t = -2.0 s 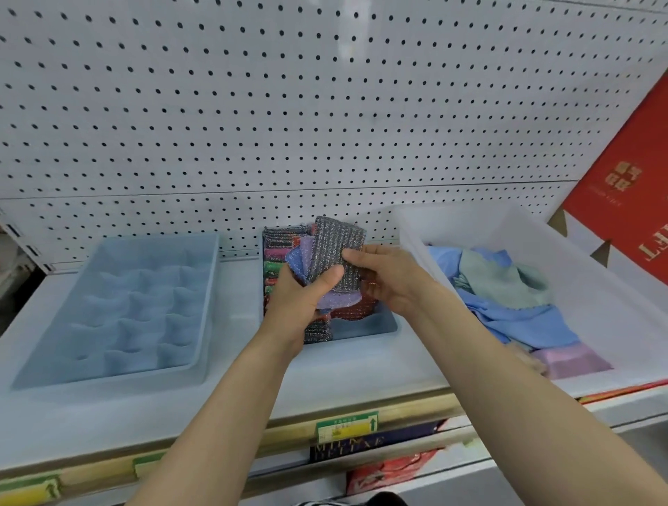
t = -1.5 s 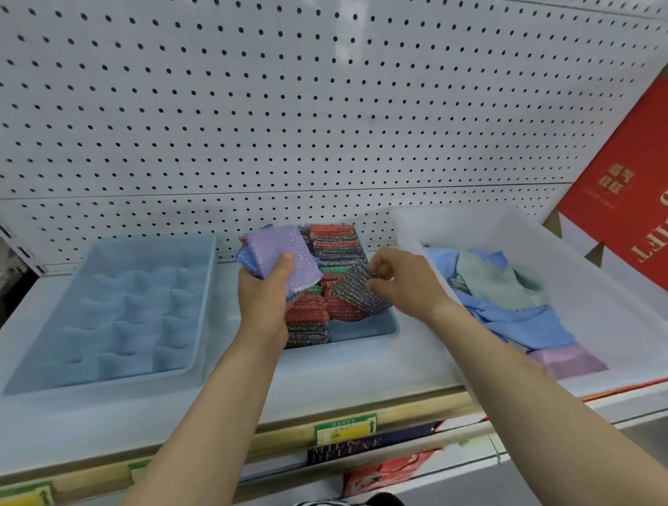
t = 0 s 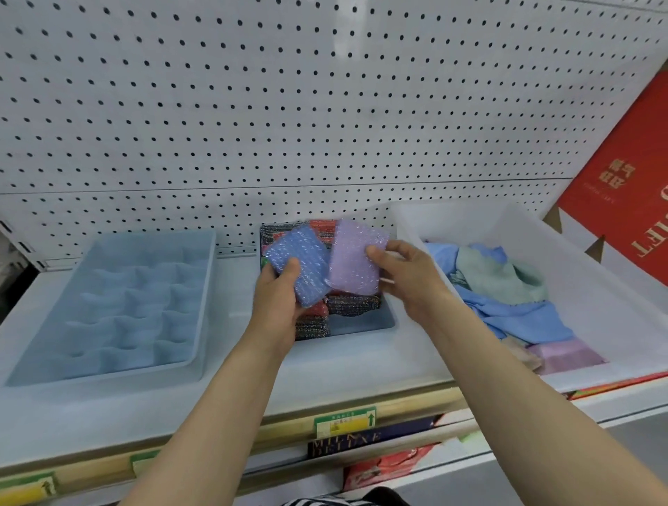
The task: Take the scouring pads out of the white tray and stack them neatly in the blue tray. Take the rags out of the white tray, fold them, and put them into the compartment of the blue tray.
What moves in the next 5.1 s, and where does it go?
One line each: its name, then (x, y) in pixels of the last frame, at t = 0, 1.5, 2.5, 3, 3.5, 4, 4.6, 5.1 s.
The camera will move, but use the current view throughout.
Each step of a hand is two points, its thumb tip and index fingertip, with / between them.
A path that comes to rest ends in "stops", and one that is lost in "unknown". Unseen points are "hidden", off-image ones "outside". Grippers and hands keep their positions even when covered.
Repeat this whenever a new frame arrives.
purple scouring pad: (356, 257) (349, 306) stops
blue scouring pad: (302, 263) (358, 261) (354, 315) stops
red scouring pad: hidden (283, 258) (326, 264) (366, 313) (349, 324) (370, 322) (399, 319) (399, 319)
pale green rag: (497, 278) (497, 278) (497, 278) (497, 278) (497, 278) (497, 278) (499, 277) (532, 259)
left hand: (293, 259)/(297, 248) (278, 263)/(281, 258) (316, 262)/(319, 263) (322, 299)/(311, 275) (320, 297)/(310, 275) (318, 290)/(313, 282) (467, 235)/(450, 231) (506, 216)/(501, 225)
right hand: (366, 251)/(370, 249) (369, 265)/(374, 258) (349, 253)/(347, 268) (383, 306)/(376, 295) (360, 325)/(357, 321) (347, 322)/(341, 326) (508, 292)/(501, 282) (537, 249)/(530, 244)

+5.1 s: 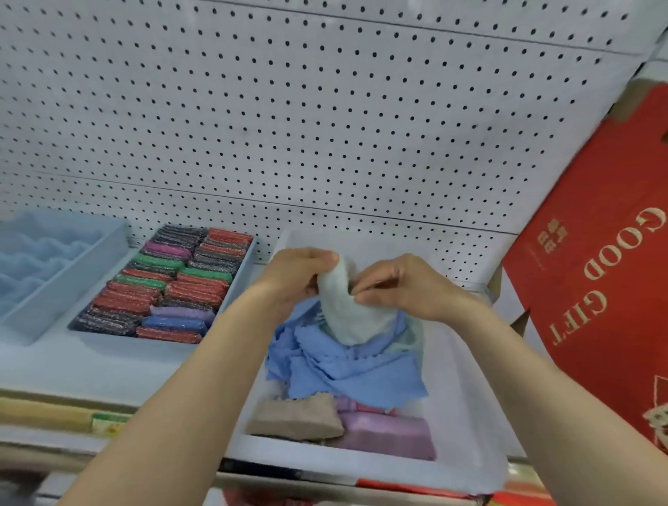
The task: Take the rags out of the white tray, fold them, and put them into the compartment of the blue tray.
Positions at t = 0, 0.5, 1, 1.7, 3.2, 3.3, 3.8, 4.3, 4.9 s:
pale green rag: (350, 308) (328, 268) (328, 182) (315, 149) (283, 131) (281, 134) (296, 137) (300, 133) (341, 82)
left hand: (338, 254)/(338, 264) (331, 237)/(335, 223) (312, 137)/(307, 132) (280, 35)/(279, 42) (316, 28)/(322, 31) (314, 22)/(314, 27) (289, 42)/(291, 47) (287, 37)/(289, 40) outside
right hand: (357, 297)/(351, 291) (353, 230)/(343, 223) (351, 135)/(358, 129) (397, 42)/(391, 38) (319, 16)/(323, 17) (317, 18)/(324, 18) (354, 63)/(356, 49) (360, 57)/(365, 48) outside

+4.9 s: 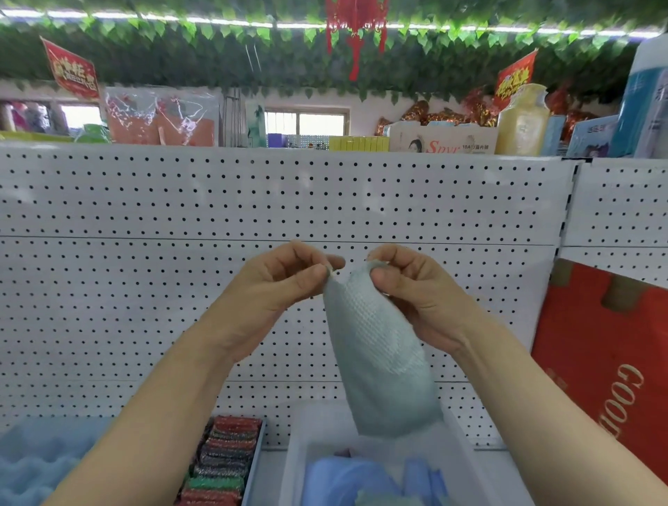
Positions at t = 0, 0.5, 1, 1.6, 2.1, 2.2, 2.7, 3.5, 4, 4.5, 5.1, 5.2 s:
pale green rag: (378, 353) (320, 373) (338, 386) (312, 342) (310, 325) (310, 327) (315, 354) (353, 359) (332, 356) (348, 347) (341, 339) (337, 339)
left hand: (331, 273)/(327, 275) (336, 272)/(339, 283) (335, 285)/(327, 284) (308, 263)/(299, 262) (302, 245)/(291, 242) (296, 243)/(285, 240) (332, 282)/(317, 284) (332, 308)/(328, 286) (333, 297)/(316, 289) (310, 280)/(304, 277) (297, 260)/(297, 258) (294, 255)/(294, 252)
right hand: (376, 277)/(369, 267) (342, 302)/(343, 289) (338, 368)/(328, 365) (354, 423)/(349, 396) (321, 384)/(329, 388) (327, 383)/(323, 379) (341, 290)/(329, 290) (345, 306)/(340, 291) (355, 295)/(354, 282) (371, 282)/(371, 266) (384, 261)/(374, 264) (388, 257)/(377, 261)

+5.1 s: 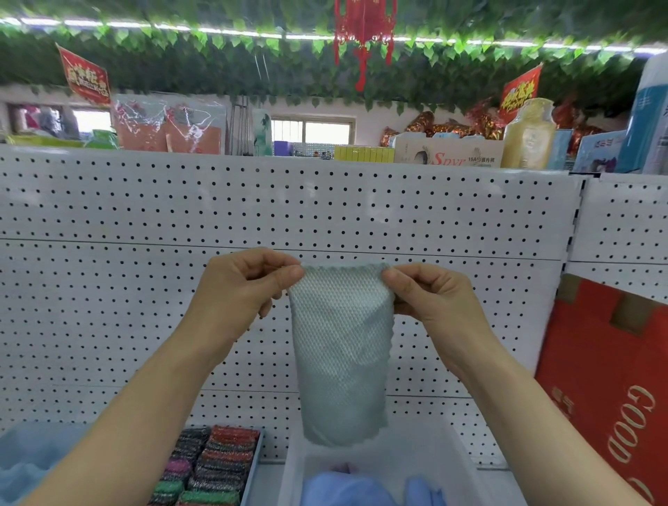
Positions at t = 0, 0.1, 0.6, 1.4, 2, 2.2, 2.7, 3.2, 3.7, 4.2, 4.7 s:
pale green rag: (342, 353) (339, 350) hidden (338, 419) (314, 434) (345, 386) (316, 363) (229, 386) (256, 396) (268, 357) (38, 345)
left hand: (299, 271)/(299, 269) (297, 266)/(297, 263) (333, 284)/(330, 281) (329, 282)/(316, 283) (304, 303)/(300, 297) (308, 343)/(314, 335) (337, 332)/(336, 329) (292, 346)/(277, 312) (307, 349)/(306, 349) (301, 332)/(299, 333) (169, 345)/(162, 326)
right hand: (388, 274)/(378, 276) (392, 270)/(381, 273) (358, 282)/(347, 286) (344, 317)/(326, 335) (320, 391)/(311, 382) (347, 317)/(329, 305) (333, 294)/(332, 300) (307, 359)/(311, 327) (326, 346)/(328, 355) (320, 333)/(312, 326) (186, 336)/(186, 333)

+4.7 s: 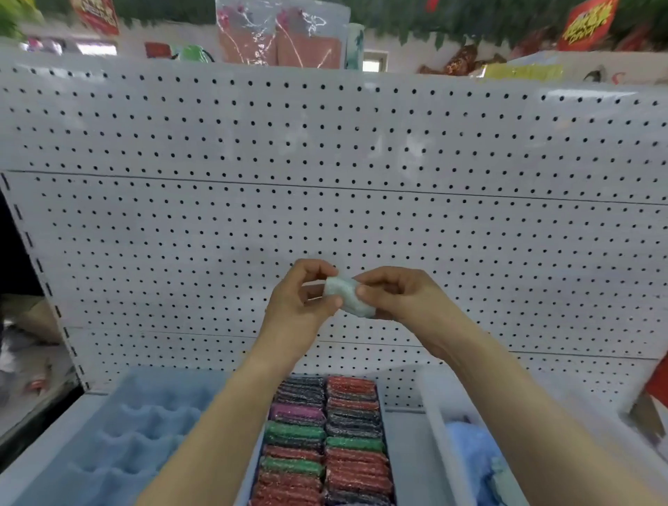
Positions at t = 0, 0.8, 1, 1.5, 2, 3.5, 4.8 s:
pale green rag: (350, 296) (135, 370) (128, 377) (141, 396) (141, 400) (222, 425) (222, 425)
pale green rag: hidden hidden hidden hidden hidden (553, 406) (552, 339)
left hand: (341, 297)/(337, 276) (100, 412)/(105, 404) (106, 422)/(116, 409) (117, 422)/(123, 407) (118, 420)/(125, 408) (548, 370)/(502, 349) (524, 323)/(526, 339)
right hand: (359, 288)/(355, 283) (156, 380)/(161, 372) (148, 387)/(154, 376) (168, 397)/(165, 391) (152, 399)/(169, 396) (565, 371)/(539, 382) (601, 297)/(563, 289)

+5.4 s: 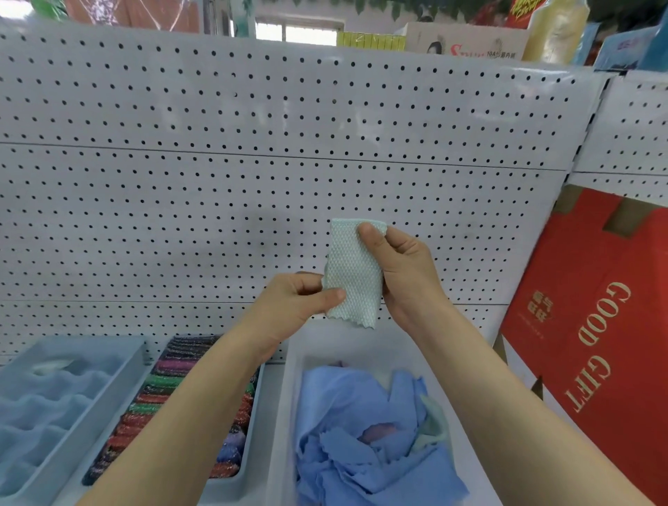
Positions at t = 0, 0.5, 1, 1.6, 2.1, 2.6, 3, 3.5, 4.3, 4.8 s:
pale green rag: (355, 271) (358, 288) (372, 283) (341, 289) (345, 277) (346, 281) (361, 288) (375, 287) (132, 290) (74, 346)
left hand: (340, 292)/(344, 293) (347, 301)/(351, 291) (336, 235)/(353, 234) (332, 241)/(340, 239) (323, 231)/(330, 229) (340, 265)/(341, 267) (356, 294)/(351, 262) (359, 273)/(356, 265) (124, 289)/(118, 263) outside/(0, 369)
right hand: (362, 228)/(352, 234) (369, 262)/(358, 265) (379, 243)/(360, 247) (359, 268)/(358, 269) (354, 273)/(349, 266) (354, 268)/(369, 245) (371, 294)/(371, 263) (385, 274)/(380, 268) (132, 294)/(143, 291) (69, 356)/(81, 344)

